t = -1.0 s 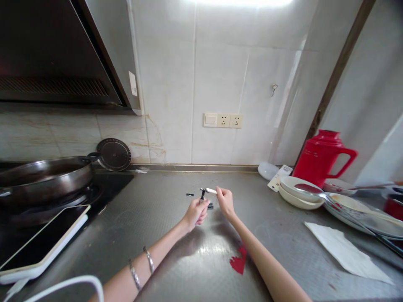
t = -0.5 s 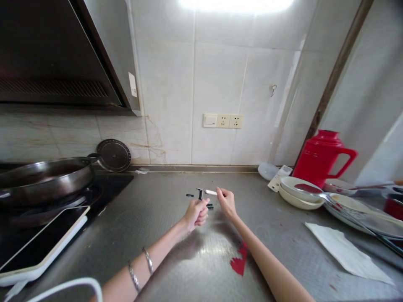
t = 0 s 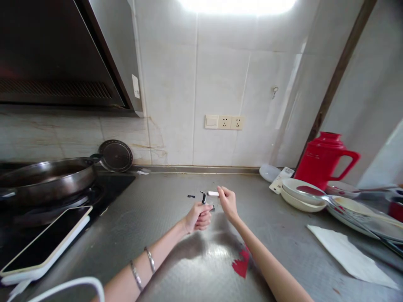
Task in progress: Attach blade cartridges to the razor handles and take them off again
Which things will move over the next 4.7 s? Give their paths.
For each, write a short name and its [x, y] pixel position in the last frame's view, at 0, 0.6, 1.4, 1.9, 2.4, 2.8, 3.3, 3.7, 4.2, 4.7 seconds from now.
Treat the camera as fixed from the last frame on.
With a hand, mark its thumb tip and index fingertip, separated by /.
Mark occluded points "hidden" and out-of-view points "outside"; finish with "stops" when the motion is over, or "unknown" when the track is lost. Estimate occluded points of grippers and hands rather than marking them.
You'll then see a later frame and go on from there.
black and silver razor handle: [203, 200] [204, 202] [197, 200] [199, 202] [196, 201] [197, 195] stops
white toothbrush: [217, 194] [217, 195] [226, 194] [222, 194] [215, 196] [231, 184] [208, 195] [205, 202] [201, 203] [200, 208]
left hand: [212, 206]/[201, 214] [213, 206]/[203, 214] [207, 198]/[197, 209] [207, 201]/[198, 210] [207, 199]/[198, 208] [206, 194]/[200, 203] stops
right hand: [219, 189]/[223, 199] [220, 189]/[224, 199] [228, 187]/[235, 200] [224, 187]/[231, 200] [221, 188]/[227, 200] [232, 188]/[228, 197] [208, 197]/[208, 208] [205, 204]/[204, 217] [203, 204]/[201, 217] [202, 207]/[201, 220]

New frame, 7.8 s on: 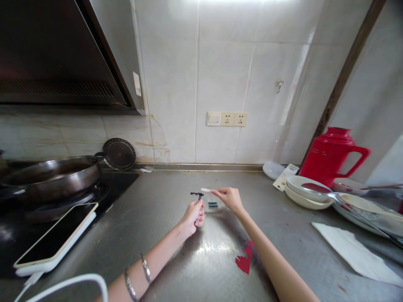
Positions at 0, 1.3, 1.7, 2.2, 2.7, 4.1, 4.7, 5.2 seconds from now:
black and silver razor handle: [199, 200] [198, 195] [193, 189] [191, 190] [192, 190] [196, 194] stops
white toothbrush: [213, 191] [217, 188] [222, 180] [211, 215] [208, 221] stops
left hand: [204, 199]/[202, 206] [203, 194]/[201, 202] [198, 190]/[198, 196] [195, 189]/[196, 194] [196, 190]/[196, 195] [200, 194]/[197, 198] stops
right hand: [212, 191]/[215, 196] [218, 188]/[218, 192] [221, 185]/[219, 185] [208, 207]/[211, 212] [206, 211]/[209, 212] [215, 199]/[212, 202] [216, 202]/[214, 206] [215, 202]/[213, 206]

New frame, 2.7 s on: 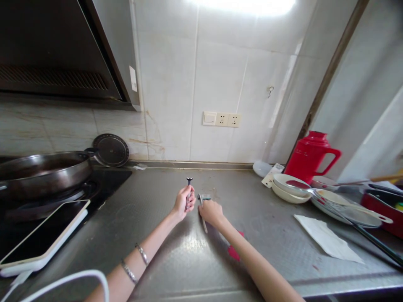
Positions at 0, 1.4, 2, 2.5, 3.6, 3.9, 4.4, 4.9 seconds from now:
black and silver razor handle: [189, 186] [192, 190] [192, 190] [193, 190] [190, 189] [195, 189] [197, 193] [197, 193]
razor blade cartridge: [208, 198] [208, 198] [208, 198] [207, 198] [208, 187] [204, 184] [198, 182] [198, 182]
left hand: [192, 186]/[193, 191] [196, 190]/[193, 194] [196, 191]/[193, 194] [197, 191]/[193, 194] [192, 188]/[194, 191] [196, 193]/[198, 190] [201, 196]/[199, 194] [201, 196]/[199, 194]
right hand: [201, 206]/[203, 207] [209, 195]/[207, 198] [210, 197]/[208, 201] [209, 198]/[207, 201] [209, 188]/[205, 187] [206, 187]/[203, 186] [204, 183]/[199, 183] [204, 183]/[199, 184]

